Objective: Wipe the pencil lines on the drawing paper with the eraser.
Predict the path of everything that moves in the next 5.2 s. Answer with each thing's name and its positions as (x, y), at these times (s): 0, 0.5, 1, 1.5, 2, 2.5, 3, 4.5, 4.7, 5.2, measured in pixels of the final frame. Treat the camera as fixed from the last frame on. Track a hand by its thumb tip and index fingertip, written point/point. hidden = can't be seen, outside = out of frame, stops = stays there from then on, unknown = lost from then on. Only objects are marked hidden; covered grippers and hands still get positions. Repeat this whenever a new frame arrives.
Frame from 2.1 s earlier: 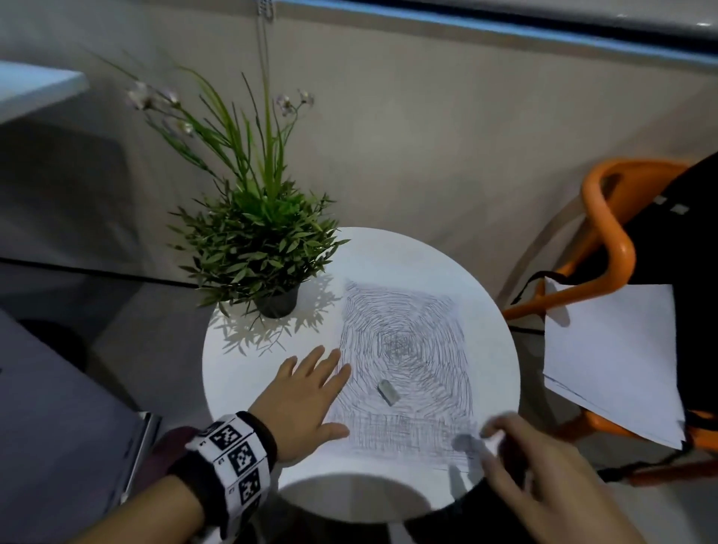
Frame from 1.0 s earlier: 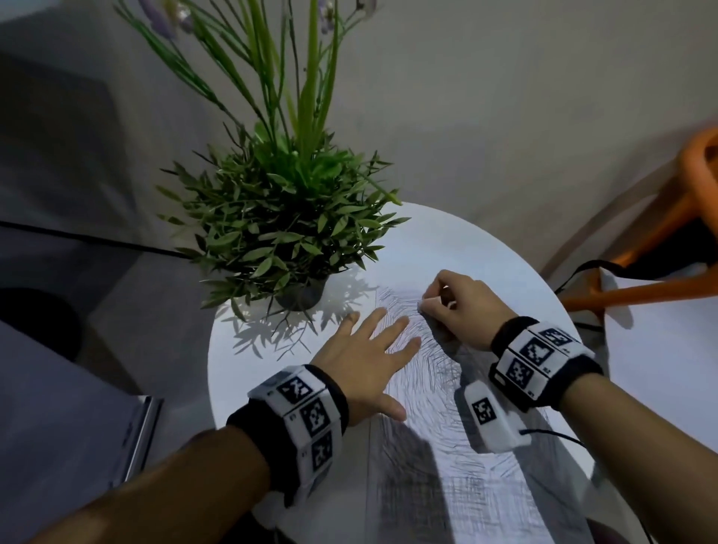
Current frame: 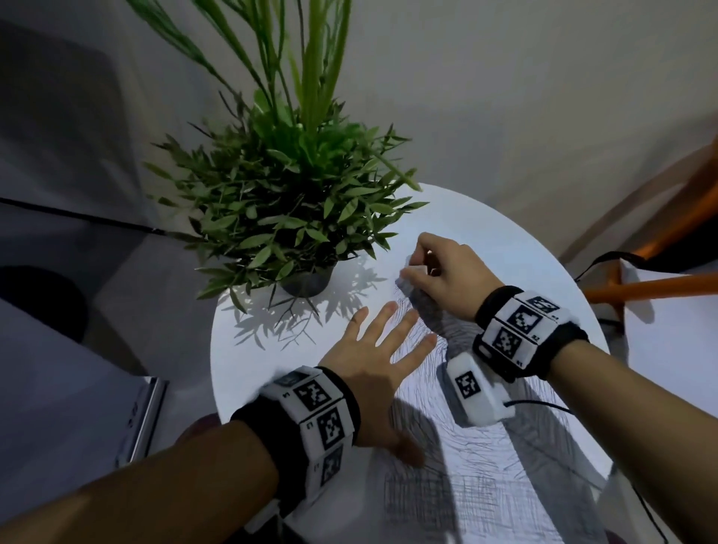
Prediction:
small white eraser: (408, 267) (405, 285) (404, 274) (399, 280) (401, 280) (396, 268) (397, 281) (409, 271) (404, 285) (401, 268)
left hand: (424, 454)/(433, 327) (426, 453)/(440, 333) (426, 453)/(440, 333) (426, 496)/(448, 352) (423, 498)/(448, 359) (423, 493)/(445, 361) (418, 491)/(445, 363) (424, 497)/(452, 358) (422, 494)/(453, 356) (422, 498)/(445, 362)
right hand: (403, 272)/(419, 272) (398, 290)/(412, 288) (400, 275)/(418, 275) (394, 291)/(409, 287) (393, 286)/(410, 283) (388, 275)/(403, 271) (389, 292)/(406, 286) (402, 274)/(417, 272) (398, 296)/(412, 291) (395, 270)/(412, 269)

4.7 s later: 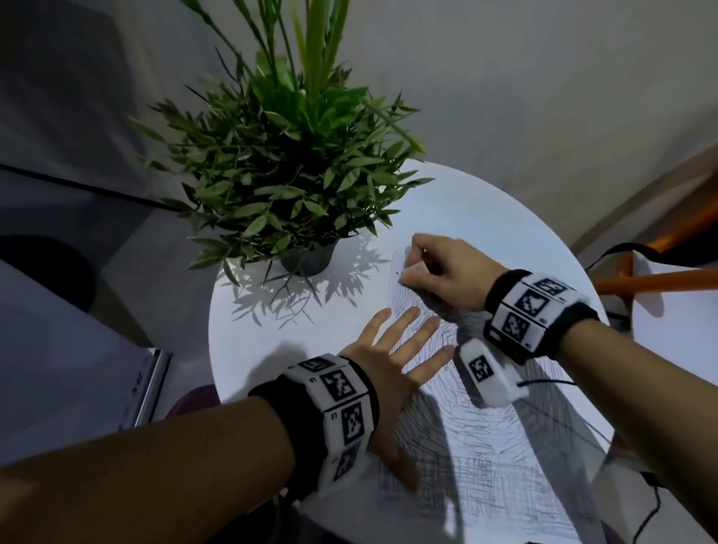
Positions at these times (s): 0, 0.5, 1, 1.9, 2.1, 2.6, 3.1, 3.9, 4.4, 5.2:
small white eraser: (407, 266) (405, 248) (409, 248) (423, 272) (423, 262) (412, 251) (402, 263) (415, 269) (400, 253) (431, 271)
left hand: (414, 472)/(453, 339) (413, 475)/(444, 345) (416, 470)/(447, 342) (414, 471)/(451, 339) (414, 476)/(451, 342) (416, 474)/(449, 342) (412, 473)/(446, 344) (412, 475)/(451, 341) (415, 476)/(444, 345) (429, 354)/(415, 276)
right hand: (400, 276)/(415, 272) (399, 250)/(415, 250) (401, 253)/(416, 249) (413, 275)/(429, 273) (416, 263)/(432, 262) (405, 257)/(419, 252) (390, 269)/(405, 262) (403, 275)/(418, 271) (390, 258)/(404, 252) (426, 270)/(440, 272)

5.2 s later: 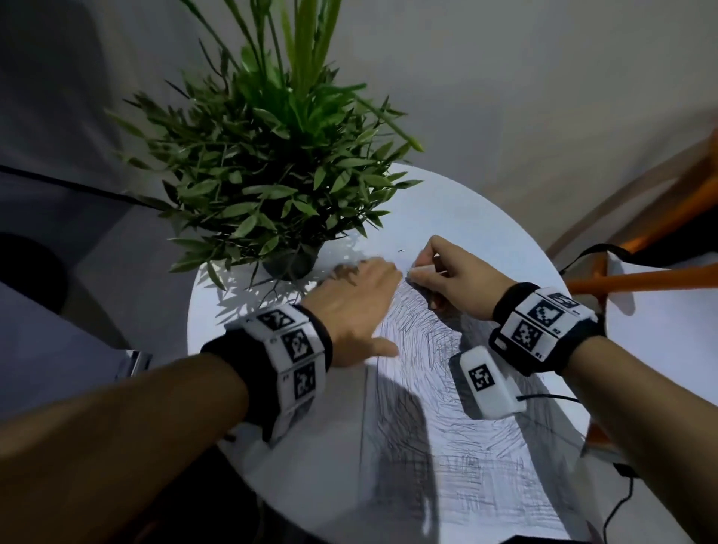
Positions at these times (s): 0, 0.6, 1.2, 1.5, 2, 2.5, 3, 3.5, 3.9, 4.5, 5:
small white eraser: (415, 270) (400, 258) (402, 254) (393, 259) (400, 255) (422, 277) (439, 278) (416, 264) (408, 261) (415, 298) (398, 299)
drawing paper with pencil lines: (452, 371) (452, 371) (452, 371) (452, 371) (452, 371) (452, 371) (452, 371) (452, 371) (452, 371) (452, 430) (451, 444)
left hand: (412, 353)/(399, 276) (394, 345)/(379, 251) (391, 346)/(377, 253) (390, 345)/(375, 253) (390, 345)/(376, 252) (396, 341)/(386, 255) (419, 347)/(399, 273) (419, 359)/(401, 277) (405, 381)/(395, 280) (398, 412)/(377, 339) (421, 440)/(390, 373)
right hand: (410, 269)/(424, 272) (393, 259)/(405, 257) (394, 254)/(406, 254) (380, 257)/(400, 261) (391, 251)/(404, 254) (424, 264)/(429, 275) (418, 274)/(436, 294) (396, 263)/(407, 278) (388, 264)/(401, 277) (405, 296)/(421, 315) (388, 306)/(406, 311)

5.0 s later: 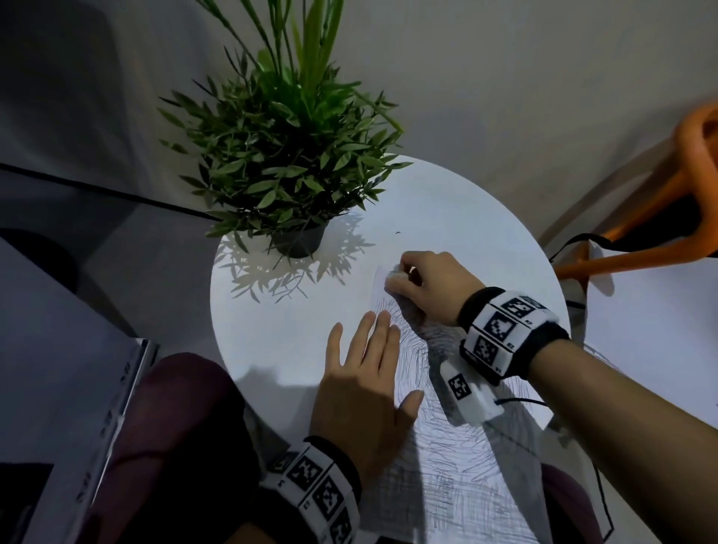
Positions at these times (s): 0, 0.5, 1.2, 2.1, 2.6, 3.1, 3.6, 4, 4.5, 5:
small white eraser: (396, 273) (389, 262) (391, 270) (398, 275) (421, 278) (409, 278) (401, 275) (404, 273) (402, 282) (415, 275)
left hand: (417, 393)/(390, 339) (424, 398)/(393, 331) (425, 397)/(394, 332) (425, 401)/(392, 334) (436, 399)/(405, 335) (435, 400)/(404, 333) (438, 400)/(409, 329) (432, 400)/(402, 336) (440, 392)/(412, 317) (437, 400)/(405, 336)
right hand: (387, 278)/(403, 283) (385, 274)/(398, 277) (386, 282)/(401, 287) (388, 287)/(404, 293) (408, 285)/(422, 296) (400, 287)/(411, 293) (397, 280)/(408, 286) (398, 279)/(407, 285) (400, 285)/(409, 291) (413, 277)/(426, 284)

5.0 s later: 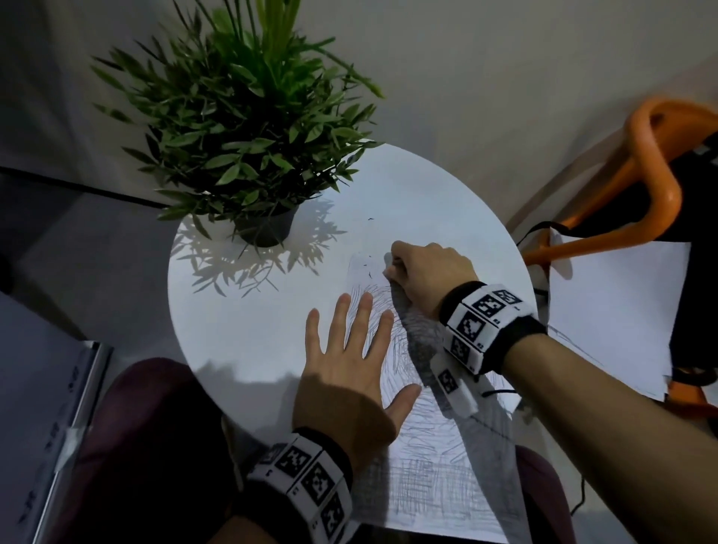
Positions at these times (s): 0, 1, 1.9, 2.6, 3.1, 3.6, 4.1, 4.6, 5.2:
small white eraser: (389, 259) (389, 272) (405, 263) (383, 240) (388, 249) (398, 260) (403, 262) (406, 263) (414, 260)
left hand: (415, 383)/(381, 322) (412, 384)/(379, 324) (421, 377)/(391, 305) stops
right hand: (387, 262)/(401, 268) (384, 276)/(396, 282) (402, 271)/(407, 272) (384, 248)/(392, 246) (390, 252)/(396, 251) (397, 271)/(406, 268) (401, 273)/(412, 269) (405, 275)/(415, 270) (412, 270)/(423, 266)

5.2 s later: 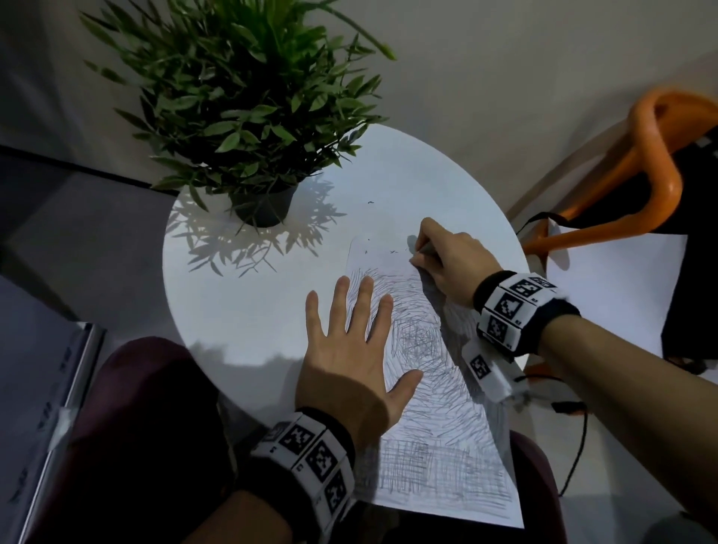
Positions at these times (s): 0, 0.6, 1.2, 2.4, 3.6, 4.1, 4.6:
small white eraser: (413, 246) (420, 249) (429, 247) (461, 283) (444, 269) (423, 252) (436, 279)
drawing paper with pencil lines: (421, 361) (421, 361) (421, 361) (421, 361) (398, 361) stops
left hand: (421, 365)/(388, 290) (419, 364)/(383, 295) (421, 366)/(385, 296) (413, 372)/(376, 312) (435, 367)/(416, 269) (420, 387)/(418, 272) (426, 384)/(422, 267)
right hand: (411, 255)/(422, 251) (416, 260)/(431, 255) (423, 260)/(436, 257) (464, 280)/(468, 285) (443, 272)/(448, 270) (426, 255)/(430, 258) (436, 290)/(444, 295)

